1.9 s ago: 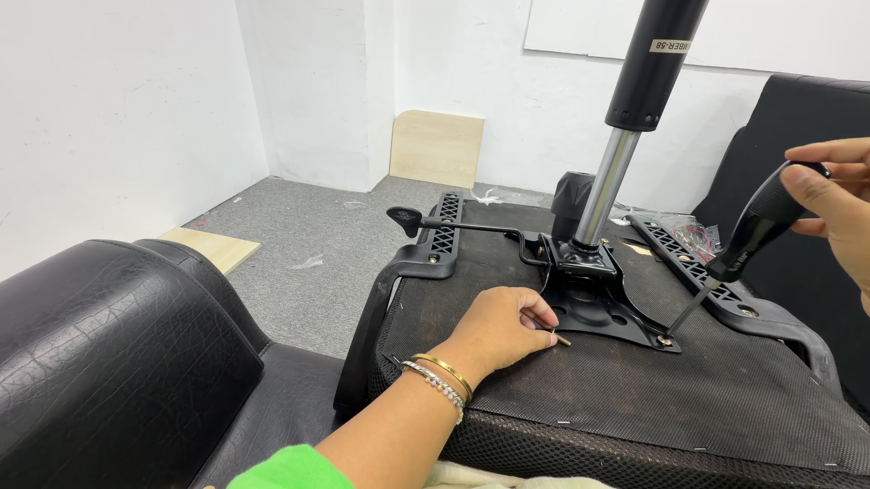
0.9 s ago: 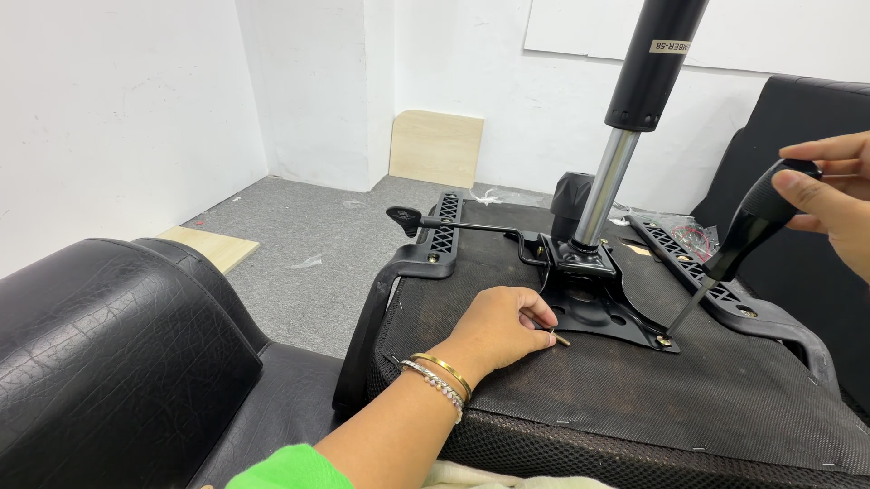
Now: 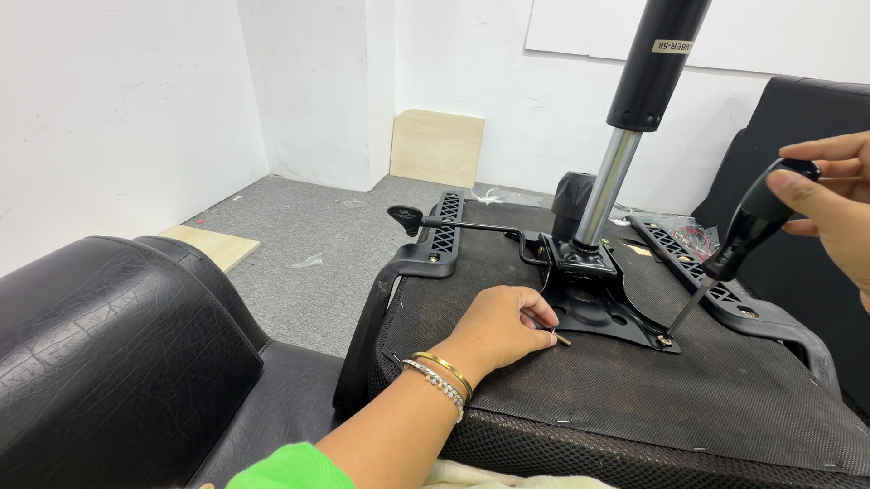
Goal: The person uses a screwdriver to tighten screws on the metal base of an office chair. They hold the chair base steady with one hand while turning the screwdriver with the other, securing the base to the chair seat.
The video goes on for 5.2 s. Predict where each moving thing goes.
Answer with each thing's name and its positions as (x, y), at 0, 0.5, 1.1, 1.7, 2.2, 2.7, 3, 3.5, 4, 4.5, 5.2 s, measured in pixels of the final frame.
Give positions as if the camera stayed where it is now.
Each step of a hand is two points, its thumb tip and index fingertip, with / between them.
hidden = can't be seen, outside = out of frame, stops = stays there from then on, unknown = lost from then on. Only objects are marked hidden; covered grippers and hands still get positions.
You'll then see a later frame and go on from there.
right hand: (781, 172)/(790, 157) (802, 163)/(796, 155) (796, 172)/(802, 157) (794, 170)/(794, 159) (808, 166)/(797, 156) (806, 166)/(798, 154) (796, 170)/(803, 152) (811, 160)/(796, 154) (805, 168)/(805, 155) (799, 167)/(794, 151) (779, 177)/(798, 174)

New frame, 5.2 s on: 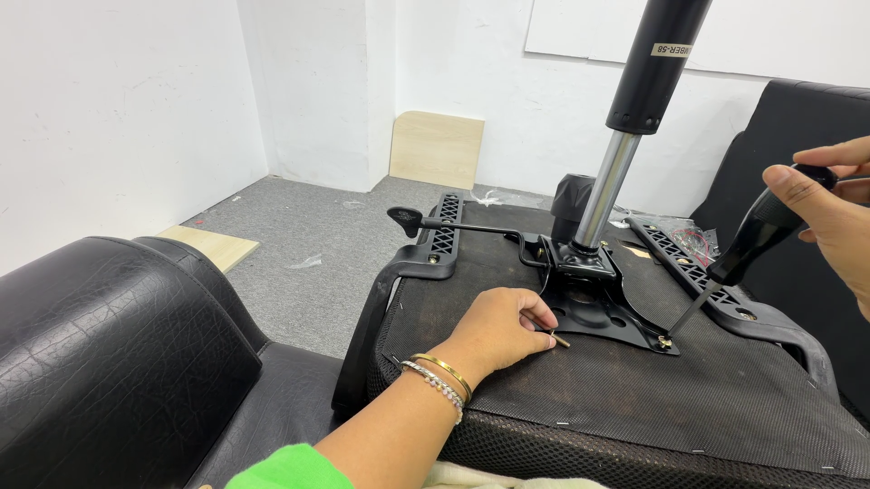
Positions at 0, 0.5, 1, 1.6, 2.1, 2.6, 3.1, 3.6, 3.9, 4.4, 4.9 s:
right hand: (778, 178)/(797, 175) (777, 179)/(799, 167) (781, 178)/(800, 166) (799, 166)/(794, 151) (791, 173)/(783, 148) (807, 171)/(796, 154) (801, 173)/(791, 157) (791, 179)/(811, 167) (791, 186)/(821, 159) (798, 188)/(809, 155) (807, 182)/(805, 162)

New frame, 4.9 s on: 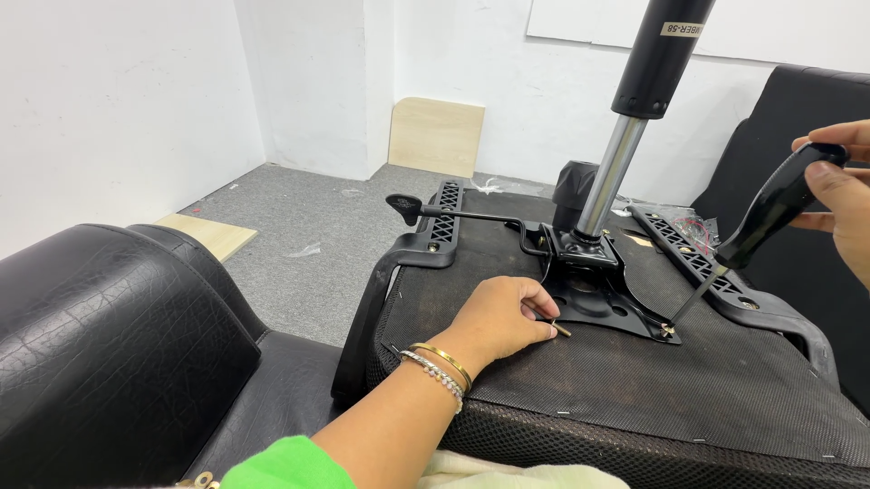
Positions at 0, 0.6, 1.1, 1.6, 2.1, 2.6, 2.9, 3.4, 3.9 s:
right hand: (814, 167)/(813, 147) (816, 166)/(818, 147) (807, 162)/(815, 137) (782, 171)/(804, 149) (794, 169)/(814, 148) (782, 168)/(813, 150) (810, 160)/(814, 145) (802, 164)/(808, 141) (788, 165)/(812, 147)

